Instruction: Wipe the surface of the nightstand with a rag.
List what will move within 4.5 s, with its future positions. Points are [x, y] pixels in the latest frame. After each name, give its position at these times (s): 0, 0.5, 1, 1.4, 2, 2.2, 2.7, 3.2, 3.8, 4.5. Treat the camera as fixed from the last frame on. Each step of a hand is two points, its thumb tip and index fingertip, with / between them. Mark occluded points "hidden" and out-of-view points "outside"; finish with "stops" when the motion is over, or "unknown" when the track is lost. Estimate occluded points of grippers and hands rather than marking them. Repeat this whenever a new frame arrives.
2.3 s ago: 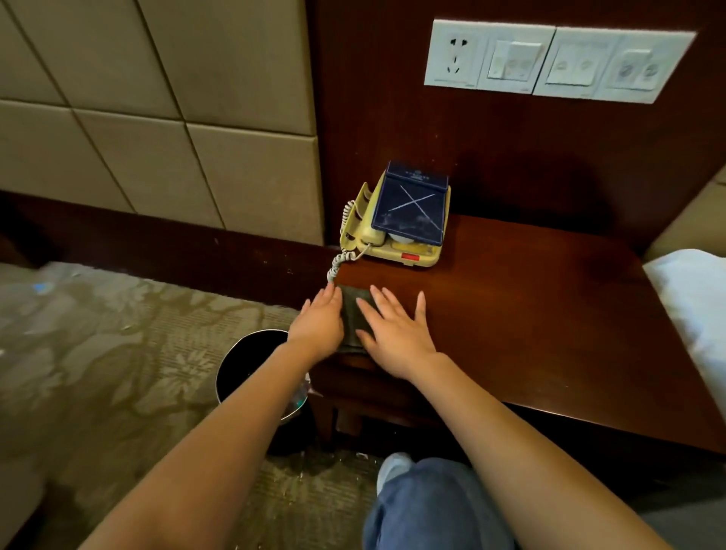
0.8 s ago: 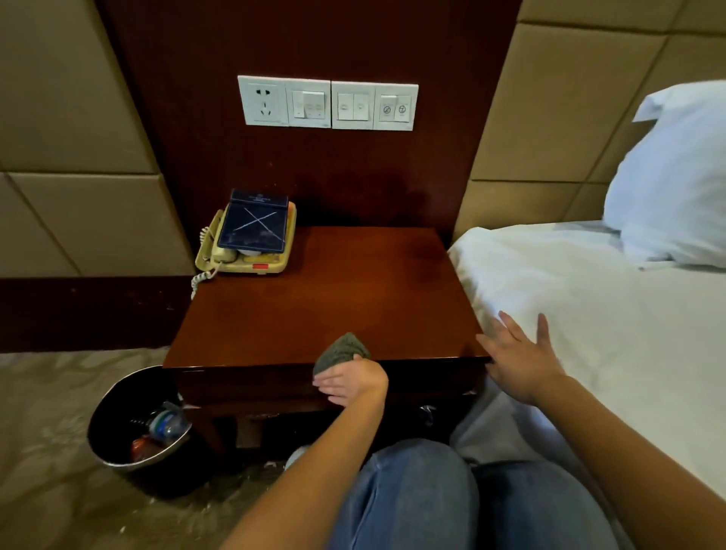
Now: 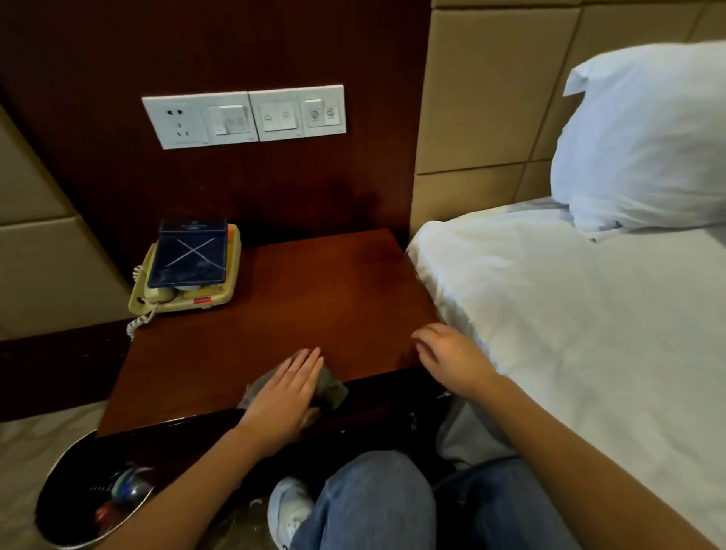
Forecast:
gray-green rag: [297, 389] [423, 354] [387, 365] [160, 420] [217, 408] [281, 402] [148, 432] [209, 420] [126, 429] [143, 347]
left hand: [323, 401]/[314, 354] [444, 364]/[444, 320] [403, 376]/[405, 328] [178, 465]/[155, 409] [218, 384]/[204, 436] [269, 366]/[294, 390] [129, 407]/[166, 411] [181, 393]/[241, 418] [108, 399]/[136, 418] [172, 331]/[159, 349]
right hand: [416, 342]/[409, 331] [482, 304]/[471, 306] [429, 324]/[422, 321] [335, 332]/[328, 330] [307, 345]/[301, 342] [338, 341]/[332, 339] [362, 344]/[356, 342] [385, 335]/[377, 334] [388, 344]/[379, 341] [360, 329]/[351, 322]

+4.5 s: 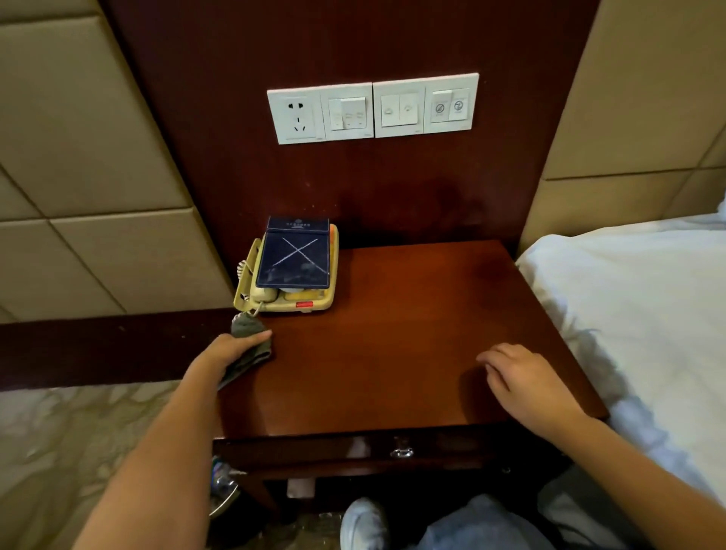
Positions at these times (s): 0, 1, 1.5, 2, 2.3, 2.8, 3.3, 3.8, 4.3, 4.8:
gray-green rag: [246, 346] [393, 416] [455, 424] [429, 439] [468, 437] [583, 421] [546, 329] [475, 286] [380, 296] [384, 304]
left hand: [275, 333]/[258, 348] [439, 440]/[396, 370] [460, 452]/[475, 386] [366, 411]/[372, 369] [386, 407]/[390, 369] [368, 404]/[375, 372] [387, 352]/[390, 322] [338, 288]/[345, 282] [280, 285]/[289, 300] [286, 275]/[287, 284]
right hand: [484, 362]/[470, 350] [568, 407]/[547, 382] [489, 449]/[478, 446] [427, 392]/[398, 423] [464, 396]/[449, 423] [575, 383]/[584, 428] [514, 311]/[552, 328] [436, 284]/[461, 267] [343, 307]/[356, 284] [350, 323]/[355, 294]

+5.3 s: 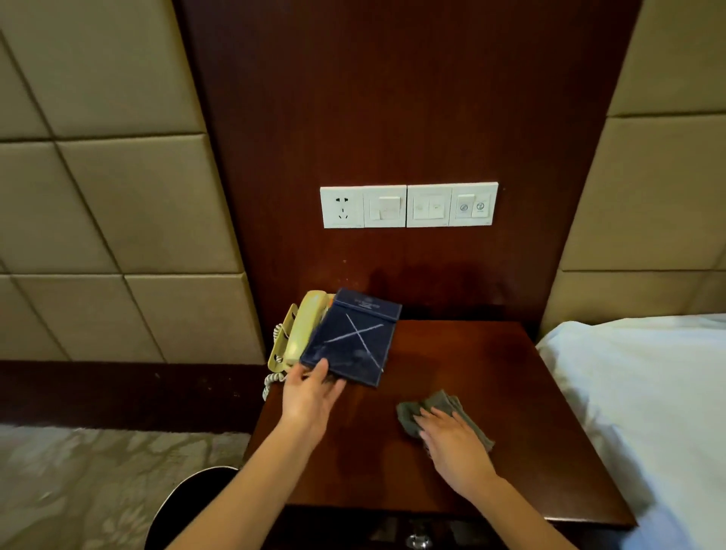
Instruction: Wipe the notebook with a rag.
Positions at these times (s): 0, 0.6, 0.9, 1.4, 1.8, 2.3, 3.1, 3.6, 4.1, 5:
gray-green rag: [442, 418] [485, 365] [430, 461] [451, 368] [431, 355] [383, 406] [384, 417] [341, 414] [412, 373] [438, 355]
dark blue notebook: [353, 337] [430, 398] [420, 363] [400, 381] [400, 402] [420, 387] [400, 381] [374, 349] [364, 376] [369, 418]
left hand: [327, 364]/[324, 352] [379, 441]/[375, 405] [354, 440]/[367, 409] [339, 444]/[340, 407] [347, 467]/[348, 430] [354, 467]/[351, 411] [326, 460]/[333, 417] [255, 405]/[291, 372] [245, 413]/[284, 401] [245, 436]/[290, 426]
right hand: [422, 425]/[413, 409] [469, 410]/[445, 360] outside/[383, 504] [435, 423]/[412, 373] [418, 397]/[404, 348] [362, 471]/[329, 392] [349, 495]/[331, 396] [308, 496]/[273, 413] [416, 434]/[379, 377] [442, 405]/[419, 348]

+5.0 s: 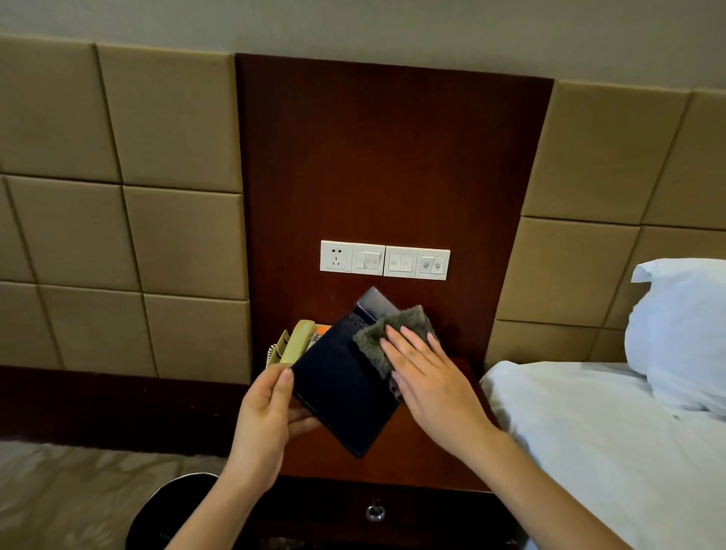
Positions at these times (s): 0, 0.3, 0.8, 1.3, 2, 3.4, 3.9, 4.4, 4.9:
gray-green rag: [395, 341] [387, 320] [414, 356] [408, 346] [399, 337] [383, 373] [332, 396] [348, 369] [380, 330]
dark blue notebook: [355, 372] [369, 390] [363, 399] [362, 392] [338, 387] [302, 364] [320, 340] [326, 331] [363, 296]
left hand: [290, 371]/[314, 369] [302, 376]/[325, 373] [285, 369]/[311, 369] [293, 361]/[314, 362] [246, 333]/[277, 338] [213, 327]/[244, 335] [221, 349]/[245, 338] [239, 357]/[255, 344] [268, 365]/[278, 351]
right hand: [394, 364]/[385, 340] [377, 330]/[388, 285] [389, 346]/[394, 330] [385, 333]/[394, 312] [392, 309]/[380, 311] [367, 342]/[357, 340] [341, 360]/[342, 352] [337, 342]/[344, 333] [367, 329]/[371, 315]

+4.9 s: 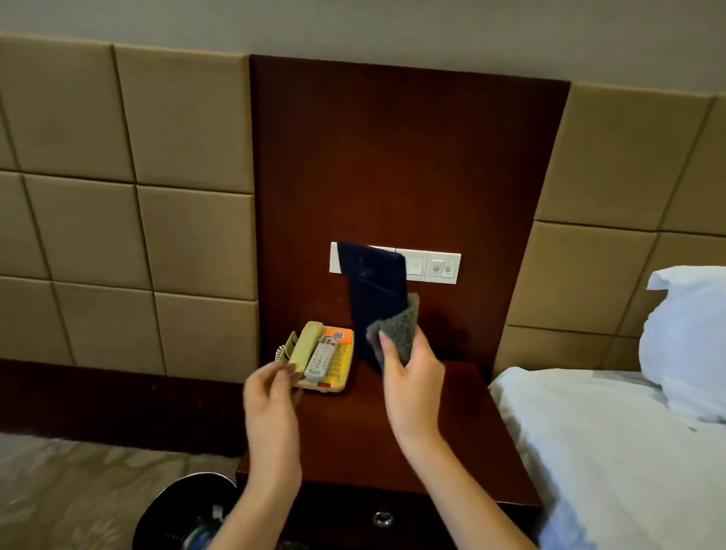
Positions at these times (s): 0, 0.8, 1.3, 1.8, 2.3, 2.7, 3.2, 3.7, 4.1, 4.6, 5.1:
gray-green rag: [394, 335] [307, 374] [264, 332] [324, 368] [301, 310] [337, 398] [348, 321] [339, 305] [329, 311] [274, 287] [342, 430]
dark blue notebook: [377, 299] [321, 328] [297, 333] [297, 351] [292, 385] [292, 368] [321, 291] [334, 303] [329, 307] [306, 342] [312, 351]
left hand: [280, 368]/[290, 354] [291, 340]/[294, 326] [240, 301]/[201, 286] [324, 346]/[297, 301] [300, 290]/[284, 256] [340, 379]/[328, 315] [368, 286]/[334, 231] [332, 255]/[314, 217] [331, 252]/[291, 213] [271, 229]/[258, 251] [377, 386]/[357, 342]
right hand: [381, 334]/[385, 319] [375, 352]/[383, 326] [324, 360]/[308, 348] [339, 358]/[322, 343] [319, 368]/[304, 374] [349, 381]/[325, 362] [373, 323]/[359, 304] [365, 322]/[362, 305] [367, 320]/[348, 313] [361, 336]/[349, 310] [378, 351]/[364, 341]

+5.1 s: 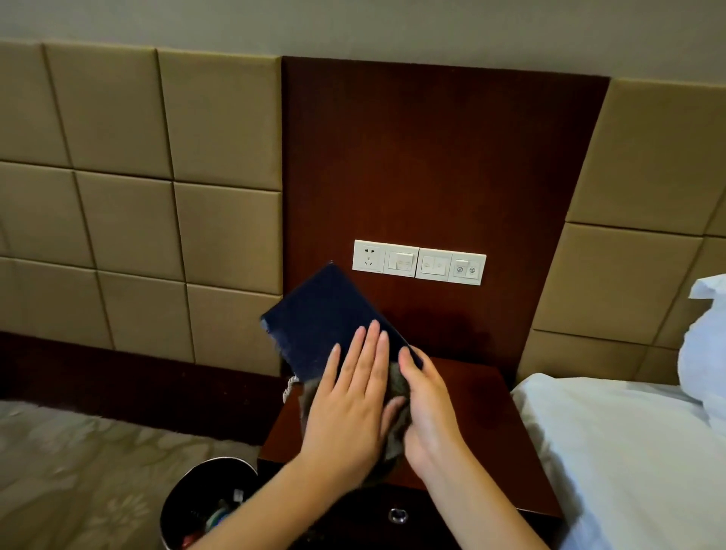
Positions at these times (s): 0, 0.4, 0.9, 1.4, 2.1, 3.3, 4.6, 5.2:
gray-green rag: [361, 422] [302, 331] [374, 390] [369, 362] [420, 372] [341, 346] [375, 370] [481, 458]
dark blue notebook: [335, 344] [341, 356] [363, 353] [353, 381] [398, 355] [344, 346] [331, 313] [371, 393]
left hand: [396, 382]/[378, 338] [308, 277]/[277, 246] [396, 335]/[386, 295] [383, 318]/[373, 287] [369, 293]/[380, 276] [300, 288]/[349, 311] [280, 263]/[323, 267] [332, 351]/[352, 355]
right hand: [398, 348]/[386, 336] [397, 359]/[380, 349] [410, 365]/[395, 354] [400, 361]/[387, 352] [436, 352]/[434, 341] [298, 369]/[299, 318] [321, 395]/[329, 341] [466, 408]/[484, 403]

